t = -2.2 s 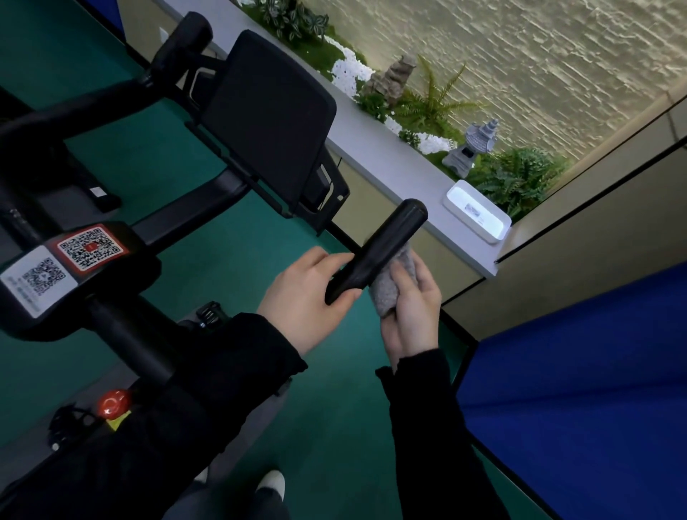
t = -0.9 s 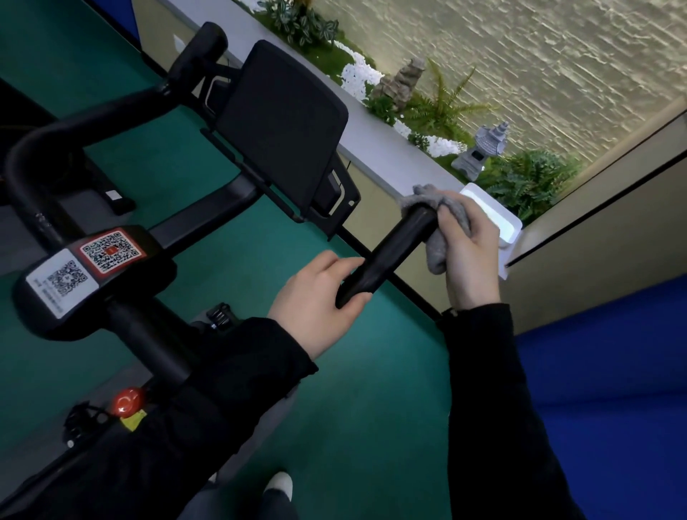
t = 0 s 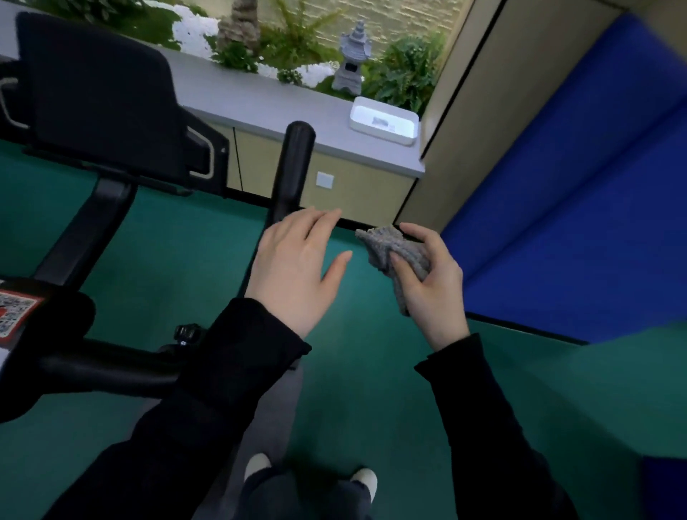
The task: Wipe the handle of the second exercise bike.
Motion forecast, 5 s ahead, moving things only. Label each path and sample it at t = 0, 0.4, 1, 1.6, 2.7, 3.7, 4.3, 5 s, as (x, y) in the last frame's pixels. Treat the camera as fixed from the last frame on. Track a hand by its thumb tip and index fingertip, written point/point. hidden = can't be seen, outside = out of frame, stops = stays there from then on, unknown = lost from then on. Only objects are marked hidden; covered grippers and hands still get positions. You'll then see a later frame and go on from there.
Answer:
gray cleaning cloth: (395, 256) (523, 330) (598, 380) (530, 245) (437, 115) (286, 51) (201, 25) (51, 26)
left hand: (341, 252)/(330, 213) (437, 339)/(432, 303) (494, 368)/(475, 336) (455, 258)/(438, 246) (397, 152)/(377, 152) (260, 94)/(243, 100) (196, 81)/(176, 91) (57, 92)/(33, 109)
right hand: (394, 255)/(396, 229) (523, 329)/(524, 311) (602, 379)/(602, 363) (532, 246)/(536, 238) (436, 116)/(437, 107) (286, 52)/(282, 43) (201, 26)/(196, 21) (55, 28)/(45, 21)

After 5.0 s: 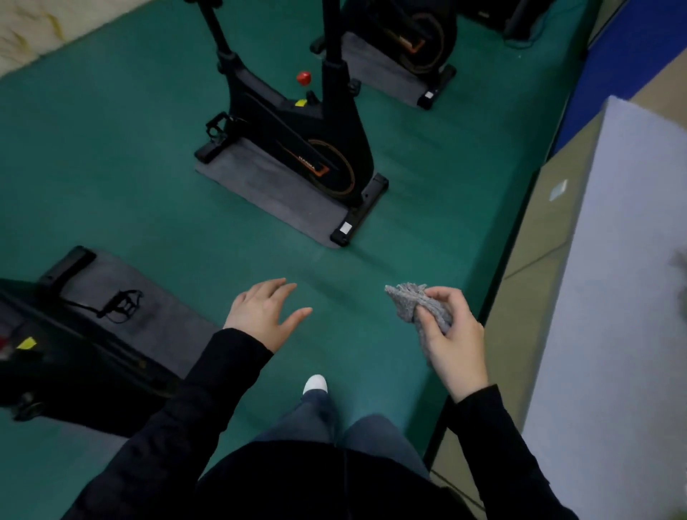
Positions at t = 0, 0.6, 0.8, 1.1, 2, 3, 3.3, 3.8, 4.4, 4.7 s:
gray cleaning cloth: (419, 306) (340, 172) (335, 130) (300, 104) (102, 49) outside outside outside outside outside
left hand: (307, 307)/(292, 279) (253, 229)/(232, 221) (258, 191)/(234, 186) (245, 174)/(219, 173) (86, 134)/(60, 143) (1, 101)/outside outside outside outside outside
right hand: (419, 309)/(422, 298) (343, 177)/(340, 163) (336, 135)/(332, 122) (302, 107)/(297, 94) (110, 54)/(93, 38) outside outside outside outside outside

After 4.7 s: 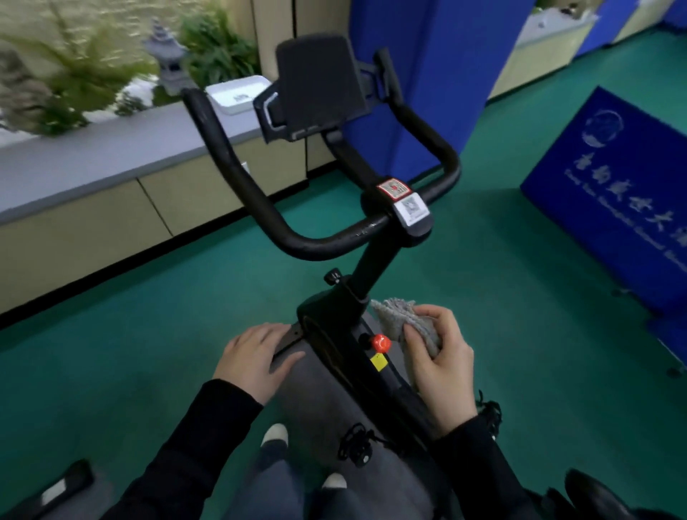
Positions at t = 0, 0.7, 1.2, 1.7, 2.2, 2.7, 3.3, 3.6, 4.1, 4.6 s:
gray cleaning cloth: (406, 324) (275, 162) (192, 61) (199, 82) (201, 113) (205, 121) (207, 101) (229, 134) (228, 141) (237, 160)
left hand: (302, 348)/(289, 319) (217, 230)/(207, 206) (205, 149)/(195, 135) (217, 147)/(204, 134) (216, 151)/(201, 133) (214, 153)/(202, 134) (215, 153)/(206, 139) (216, 154)/(200, 138) (217, 154)/(203, 140) (214, 153)/(205, 142)
right hand: (406, 326)/(409, 317) (277, 163)/(278, 146) (197, 61)/(188, 44) (197, 83)/(192, 84) (200, 115)/(197, 109) (207, 125)/(203, 115) (208, 93)/(192, 96) (226, 120)/(211, 122) (220, 135)/(224, 128) (229, 164)/(228, 158)

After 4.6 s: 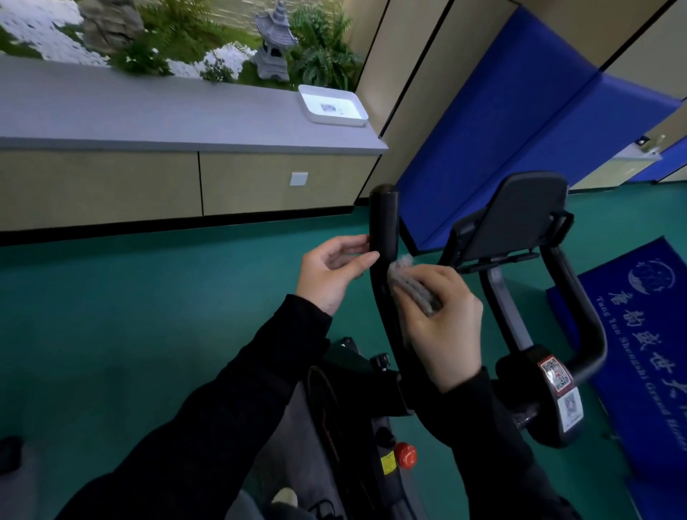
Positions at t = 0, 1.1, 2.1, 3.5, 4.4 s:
gray cleaning cloth: (410, 287) (394, 294) (412, 308) (442, 359) (422, 411)
left hand: (375, 256)/(371, 240) (411, 230)/(403, 221) (410, 227)/(389, 233) (413, 226)/(391, 230) (417, 230)/(395, 232)
right hand: (396, 287)/(398, 279) (389, 297)/(385, 287) (406, 290)/(390, 281) (423, 348)/(425, 343) (421, 399)/(437, 403)

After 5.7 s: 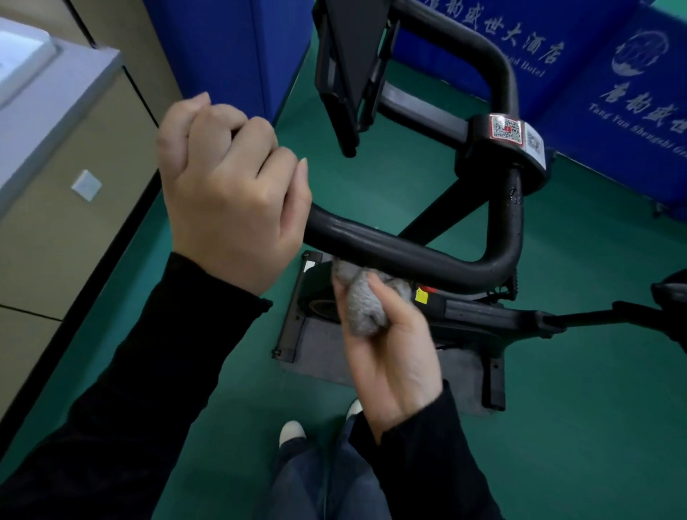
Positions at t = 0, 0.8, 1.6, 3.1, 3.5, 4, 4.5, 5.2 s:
gray cleaning cloth: (366, 299) (406, 314) (500, 272) (494, 243) (516, 247) (529, 252) (533, 236) (492, 278)
left hand: (291, 146)/(265, 168) (388, 234)/(375, 217) (389, 231)/(377, 223) (392, 226)/(378, 228) (426, 240)/(418, 247) (425, 239)/(416, 247) (458, 234)/(433, 253) (453, 237)/(432, 255)
right hand: (366, 279)/(359, 254) (408, 296)/(407, 280) (473, 276)/(488, 255) (500, 248)/(470, 243) (520, 253)/(506, 245) (517, 254)/(512, 241) (530, 242)/(546, 211) (510, 252)/(507, 231)

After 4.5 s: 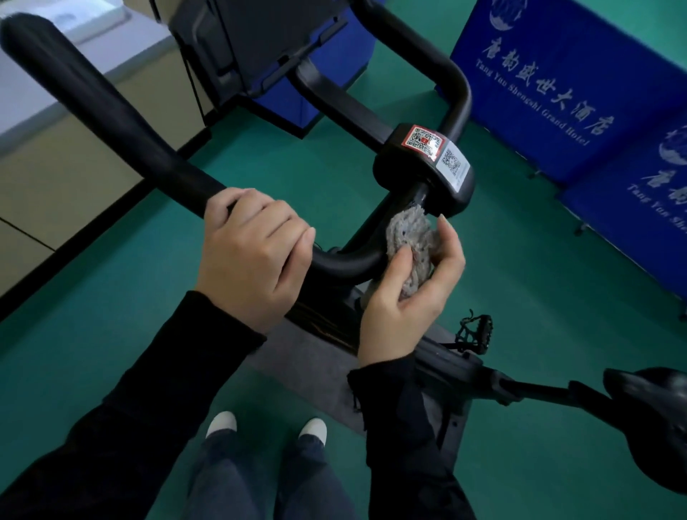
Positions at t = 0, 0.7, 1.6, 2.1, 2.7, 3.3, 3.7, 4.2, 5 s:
gray cleaning cloth: (411, 249) (370, 286) (407, 274) (431, 209) (411, 188) (371, 212) (379, 206) (435, 214) (399, 265)
left hand: (304, 213)/(295, 235) (301, 216)/(296, 237) (302, 214)/(295, 235) (300, 212)/(290, 238) (301, 213)/(291, 238) (299, 210)/(292, 233) (299, 209)/(290, 233) (360, 231)/(341, 250) (357, 232)/(339, 250)
right hand: (405, 254)/(429, 226) (393, 263)/(402, 243) (396, 262)/(400, 257) (417, 207)/(419, 200) (404, 196)/(398, 192) (360, 224)/(361, 229) (373, 199)/(373, 204) (433, 221)/(430, 211) (403, 238)/(403, 224)

